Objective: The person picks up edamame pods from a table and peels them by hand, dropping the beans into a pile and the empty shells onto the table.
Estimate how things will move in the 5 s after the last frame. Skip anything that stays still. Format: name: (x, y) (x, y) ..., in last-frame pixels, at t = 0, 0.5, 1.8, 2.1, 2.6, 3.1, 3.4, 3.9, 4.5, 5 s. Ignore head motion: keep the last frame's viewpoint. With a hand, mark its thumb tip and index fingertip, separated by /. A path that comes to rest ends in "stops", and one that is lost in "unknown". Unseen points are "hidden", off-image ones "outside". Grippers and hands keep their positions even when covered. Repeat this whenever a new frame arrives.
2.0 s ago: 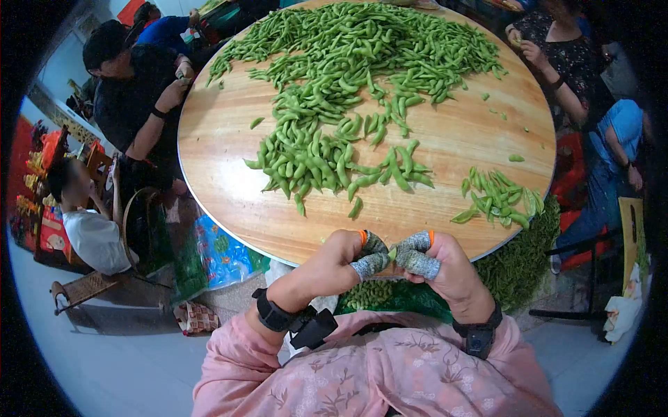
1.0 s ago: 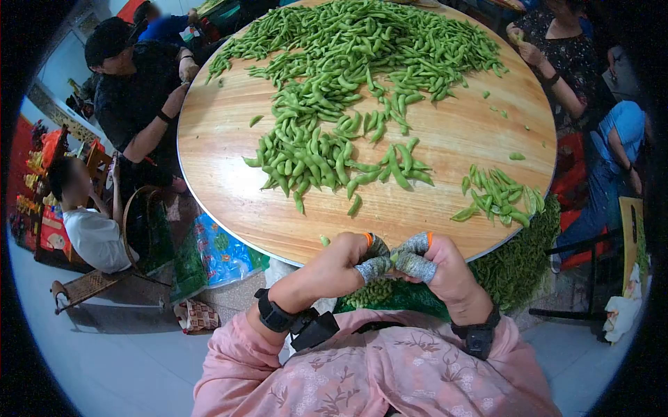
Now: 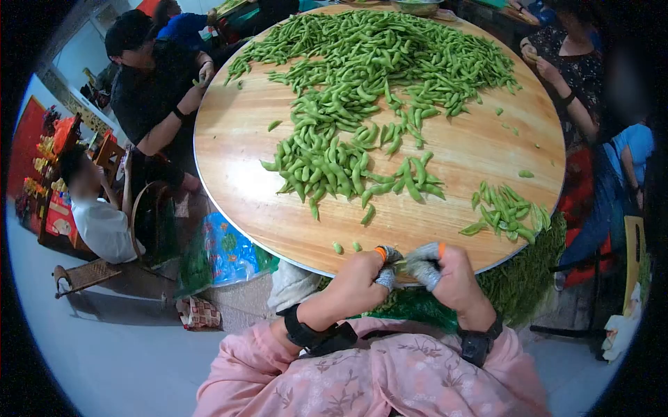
green edamame pod: (401, 264) (509, 218) hidden hidden hidden hidden hidden hidden hidden hidden
green edamame pod: (375, 190) (375, 190) (403, 233) (400, 246) (403, 256) (401, 255) (400, 255) (404, 256) stops
left hand: (389, 276)/(394, 271) (347, 242)/(352, 232) (395, 236)/(395, 233) (394, 242)/(402, 256) (388, 268)/(391, 259) (381, 273)/(386, 259) (378, 278)/(387, 259) (376, 282)/(387, 261) (388, 282)/(391, 270) (399, 268)/(395, 276)
right hand: (413, 271)/(408, 265) (507, 232)/(507, 218) (412, 249)/(406, 238) (418, 247)/(414, 233) (414, 256)/(407, 247) (417, 262)/(410, 248) (415, 267)/(407, 262) (414, 264)/(412, 262) (408, 268)/(405, 265) (412, 265)/(407, 255)

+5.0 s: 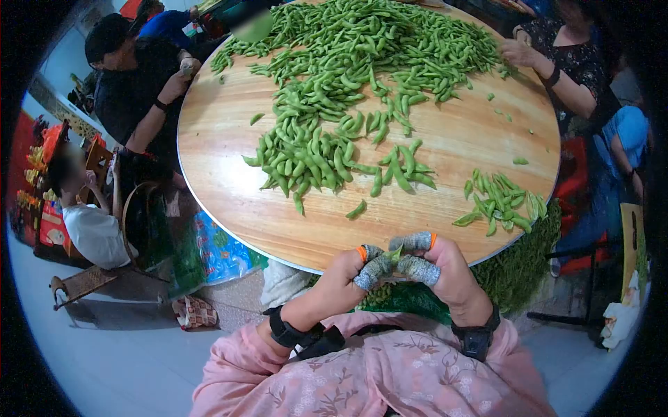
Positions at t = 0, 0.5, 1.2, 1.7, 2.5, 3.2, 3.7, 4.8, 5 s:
green edamame pod: (396, 254) (390, 262) (376, 265) (512, 203) hidden hidden hidden hidden hidden
short green edamame pod: (357, 211) (357, 211) (357, 211) (357, 211) (383, 238) (388, 254) (391, 249) (386, 247) (385, 247)
left hand: (388, 265)/(384, 273) (381, 267)/(376, 273) (372, 266)/(377, 270) (365, 259)/(367, 249) (381, 242)/(378, 242) (385, 263)/(382, 260) (379, 267)/(379, 259) (380, 266)/(378, 269) (381, 261)/(380, 263)
right hand: (402, 261)/(396, 250) (400, 261)/(393, 258) (389, 275)/(382, 273) (513, 216)/(514, 201) (403, 252)/(396, 246) (395, 258)/(388, 256) (402, 252)/(397, 250) (395, 254)/(389, 248) (396, 252)/(390, 244)

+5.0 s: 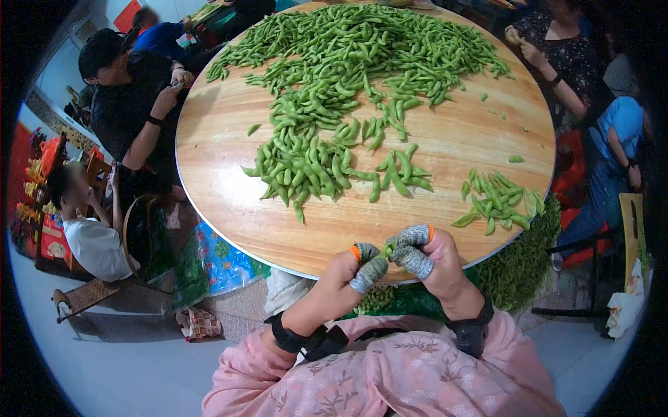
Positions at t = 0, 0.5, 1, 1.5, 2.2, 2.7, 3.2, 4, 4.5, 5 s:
short green edamame pod: (386, 251) (388, 251) (388, 247) (387, 248) (381, 240) (395, 235) (393, 247) (436, 210) hidden hidden
left hand: (382, 265)/(381, 267) (371, 269)/(375, 257) (370, 267)/(375, 258) (365, 276)/(373, 258) (369, 248)/(375, 260) (391, 250)/(393, 247) (384, 243)/(390, 255) (354, 252)/(359, 240) (417, 315)/(427, 283) (369, 195)/(358, 193)
right hand: (396, 256)/(391, 248) (397, 254)/(387, 251) (403, 251)/(390, 252) (396, 255)/(384, 253) (385, 251)/(380, 246) (401, 246)/(398, 240) (405, 258)/(397, 246) (442, 218)/(439, 210) (563, 226)/(565, 218) (456, 234)/(453, 219)

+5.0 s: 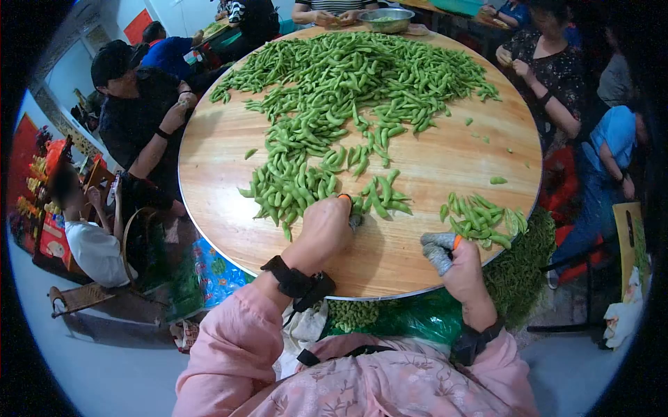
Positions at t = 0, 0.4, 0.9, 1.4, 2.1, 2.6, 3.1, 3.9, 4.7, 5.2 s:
green edamame pod: (355, 212) (371, 251) (372, 268) (378, 267) (373, 263) (362, 267) (359, 276) (429, 243) hidden hidden
left hand: (350, 217)/(340, 215) (364, 259)/(363, 256) (364, 283)/(365, 276) (369, 285)/(364, 267) (357, 274)/(355, 270) (357, 270)/(359, 272) (355, 270)/(348, 290) (356, 290)/(365, 279) (329, 251)/(333, 241) (337, 224)/(331, 216)
right hand: (429, 253)/(426, 239) (394, 263)/(388, 252) (385, 271)/(377, 267) (389, 267)/(383, 264) (375, 272)/(372, 265) (372, 274)/(368, 265) (367, 289)/(361, 281) (437, 244)/(434, 237) (397, 212)/(395, 203) (399, 262)/(397, 244)

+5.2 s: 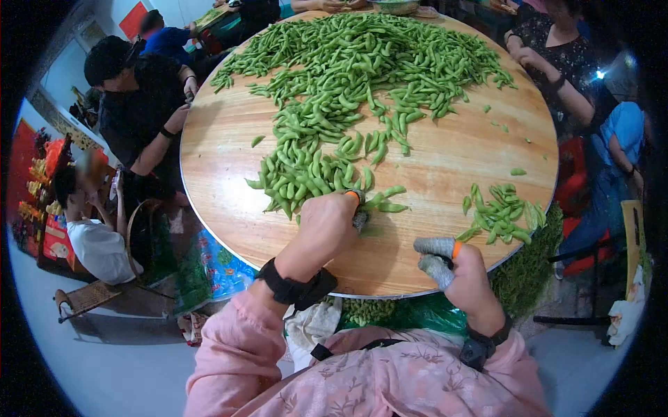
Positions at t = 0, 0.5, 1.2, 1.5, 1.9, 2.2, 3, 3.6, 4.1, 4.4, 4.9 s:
long green edamame pod: hidden (350, 231) (378, 256) (360, 236) (390, 263) (392, 264) (389, 271) (390, 261) (389, 255) stops
left hand: (357, 218)/(351, 209) (351, 238)/(348, 224) (372, 254)/(372, 250) (354, 242)/(372, 242) (380, 274)/(380, 236) (377, 279)/(381, 237) (386, 289)/(386, 247) (367, 262)/(375, 282) (372, 282)/(374, 271) (372, 290)/(377, 272) (369, 291)/(373, 274)
right hand: (426, 261)/(424, 242) outside (402, 275)/(389, 256) (396, 272)/(387, 263) (404, 271)/(396, 264) (404, 271)/(395, 267) (406, 265)/(402, 263) (402, 268)/(393, 259) (405, 266)/(399, 266) (407, 276)/(402, 270) (400, 272)/(397, 272)

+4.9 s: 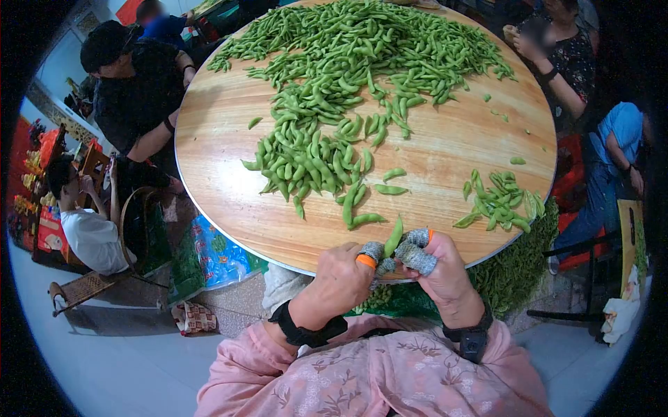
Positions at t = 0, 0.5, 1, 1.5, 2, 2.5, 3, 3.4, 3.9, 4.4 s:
long green edamame pod: (395, 238) (387, 237) (389, 238) (385, 240) (382, 243) (390, 246) (385, 251) (391, 250) (394, 254) (401, 250)
left hand: (369, 275)/(373, 256) (376, 260)/(379, 262) (382, 260)/(383, 261) (374, 261)/(381, 265) (381, 259)/(387, 247) (375, 268)/(375, 259) (375, 260)/(382, 254) (381, 257)/(387, 245) (386, 262)/(389, 256) (381, 247)/(382, 226)
right hand: (403, 253)/(400, 253) (396, 257)/(392, 253) (398, 253)/(394, 252) (393, 258)/(391, 256) (399, 256)/(395, 253) (398, 250)/(393, 243) (398, 256)/(394, 247) (405, 251)/(401, 246) (404, 263)/(399, 256) (420, 243)/(418, 235)

